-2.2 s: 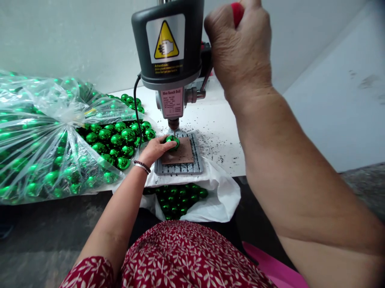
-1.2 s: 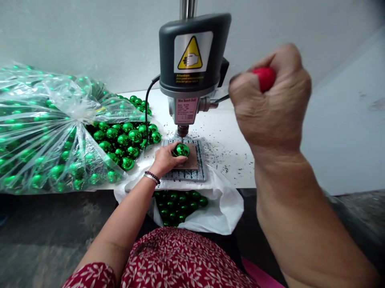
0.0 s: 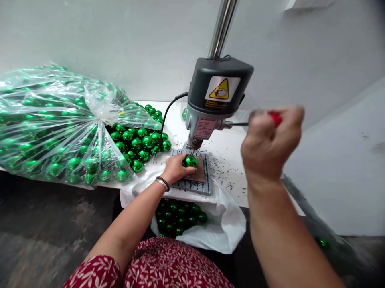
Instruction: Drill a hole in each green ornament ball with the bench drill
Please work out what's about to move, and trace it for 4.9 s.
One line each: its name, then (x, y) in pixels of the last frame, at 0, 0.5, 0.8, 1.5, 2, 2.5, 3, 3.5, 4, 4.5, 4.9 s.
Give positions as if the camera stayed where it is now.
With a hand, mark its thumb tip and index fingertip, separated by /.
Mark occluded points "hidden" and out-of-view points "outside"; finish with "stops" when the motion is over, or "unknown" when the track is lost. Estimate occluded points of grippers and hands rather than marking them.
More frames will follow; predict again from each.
drill feed lever with red knob: (265, 121) (266, 100) (267, 100) (268, 100) (270, 98) (271, 98) (271, 102) (264, 129) (263, 139) (246, 153) (269, 107)
shiny green ornament ball: (191, 162) (179, 205) hidden hidden hidden hidden hidden hidden hidden hidden hidden
shiny green ornament ball: hidden hidden (153, 141) (171, 155) (182, 159) (186, 162) (189, 163) stops
left hand: (195, 170)/(191, 159) (175, 170)/(173, 156) (150, 149)/(150, 136) (175, 152)/(172, 147) (186, 163)/(183, 152) (188, 170)/(188, 154) (193, 169)/(191, 157) (194, 169)/(191, 157) (193, 169)/(191, 157) (193, 169)/(190, 158) (193, 171)/(191, 162)
right hand: (256, 115)/(257, 121) (255, 82)/(258, 98) (255, 88)/(259, 98) (254, 87)/(263, 98) (255, 86)/(264, 98) (252, 86)/(267, 97) (252, 92)/(262, 103) (253, 123)/(250, 130) (253, 124)/(251, 142) (237, 148)/(234, 155) (259, 89)/(257, 109)

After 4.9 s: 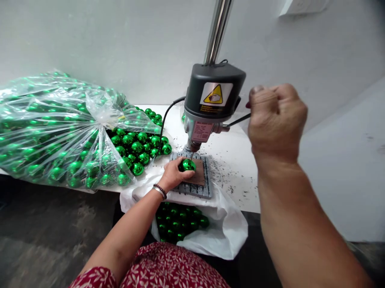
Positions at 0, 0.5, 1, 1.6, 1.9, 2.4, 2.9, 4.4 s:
shiny green ornament ball: (188, 166) (174, 234) hidden hidden hidden hidden hidden hidden
shiny green ornament ball: hidden hidden (154, 153) (167, 160) (172, 164) (178, 165) (180, 162) (190, 163)
left hand: (193, 174)/(190, 164) (154, 158)/(159, 152) (150, 157)/(158, 150) (165, 158)/(164, 151) (167, 158)/(168, 156) (178, 160)/(178, 160) (185, 161)/(180, 153) (194, 171)/(192, 162)
right hand: (254, 92)/(253, 111) (254, 83)/(254, 105) unknown

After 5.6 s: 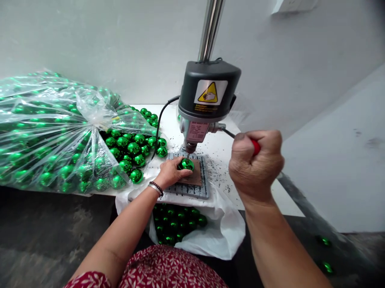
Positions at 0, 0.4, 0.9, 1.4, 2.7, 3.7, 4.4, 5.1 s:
drill feed lever with red knob: (249, 144) (236, 159) (260, 115) (260, 117) (259, 118) (261, 117) (260, 120) (252, 142)
shiny green ornament ball: (187, 166) (187, 166) (185, 178) hidden hidden hidden hidden hidden
shiny green ornament ball: (162, 151) (162, 151) (162, 151) (162, 150) (176, 162) (184, 163) (187, 165) (186, 166)
left hand: (190, 172)/(187, 164) (190, 172)/(188, 164) (188, 186)/(186, 174) (161, 158)/(166, 147) (179, 168)/(175, 155) (183, 170)/(186, 157) (189, 171)/(188, 158) (189, 173)/(189, 164)
right hand: (241, 136)/(241, 143) (232, 152)/(232, 156) (247, 99)/(250, 112) (245, 103)/(249, 113) (244, 105)/(253, 115) (244, 103)/(252, 115) (246, 105)/(250, 118) (243, 134)/(245, 140)

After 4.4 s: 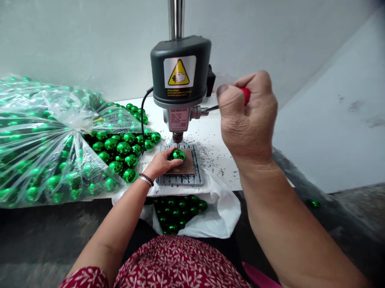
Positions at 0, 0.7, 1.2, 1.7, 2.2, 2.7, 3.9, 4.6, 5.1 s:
drill feed lever with red knob: (238, 98) (232, 123) (225, 137) (237, 92) (238, 94) (239, 96) (239, 94) (239, 95) (238, 106)
shiny green ornament ball: (178, 156) (178, 157) (179, 157) (176, 158) (178, 230) hidden hidden hidden hidden
shiny green ornament ball: hidden hidden hidden hidden hidden hidden (168, 156) (175, 156) (179, 156)
left hand: (181, 162)/(179, 149) (182, 163)/(181, 155) (182, 163)/(181, 155) (181, 165)/(179, 154) (155, 177)/(155, 165) (135, 165)/(134, 157) (171, 160)/(168, 150) (178, 163)/(179, 152) (183, 165)/(181, 152)
right hand: (221, 83)/(228, 97) (223, 116)/(226, 121) (216, 135)/(217, 138) (223, 80)/(227, 94) unknown

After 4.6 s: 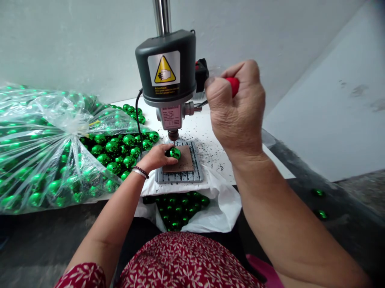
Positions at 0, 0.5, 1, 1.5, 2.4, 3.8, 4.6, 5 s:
drill feed lever with red knob: (227, 89) (227, 100) (221, 121) (213, 138) (229, 93) (225, 95) stops
shiny green ornament ball: (174, 154) (177, 154) (177, 154) (178, 155) (178, 220) hidden hidden hidden
left hand: (176, 161)/(177, 150) (181, 162)/(179, 150) (182, 163)/(180, 152) (182, 162)/(180, 154) (135, 165)/(133, 159) (171, 162)/(173, 151) (177, 153)/(176, 149) (173, 154)/(172, 150)
right hand: (206, 78)/(220, 87) (210, 91)/(219, 99) (211, 114)/(215, 120) (205, 133)/(210, 136) (214, 84)/(216, 90) (205, 87)/(216, 92) stops

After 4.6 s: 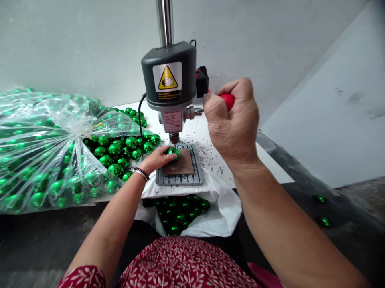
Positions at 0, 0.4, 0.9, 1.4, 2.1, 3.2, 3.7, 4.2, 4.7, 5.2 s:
drill feed lever with red knob: (224, 102) (224, 103) (225, 103) (223, 114) (220, 134) (228, 95) (226, 98) stops
shiny green ornament ball: (173, 154) (170, 156) (177, 157) (178, 157) (178, 158) (177, 236) hidden hidden hidden hidden
shiny green ornament ball: (128, 176) (128, 176) (128, 176) (128, 176) (128, 176) (128, 176) (140, 171) (153, 166) (165, 161) (170, 158)
left hand: (178, 156)/(177, 152) (174, 157)/(173, 153) (180, 164)/(179, 153) (183, 165)/(181, 152) (183, 166)/(182, 155) (159, 183)/(158, 170) (131, 180)/(134, 173) (155, 165)/(159, 158) (169, 167)/(165, 156) (173, 164)/(169, 152)
right hand: (207, 92)/(213, 100) (205, 94)/(213, 100) (207, 91)/(214, 100) (207, 105)/(216, 111) (207, 130)/(215, 133) (213, 89)/(216, 95) (212, 93)/(218, 96) stops

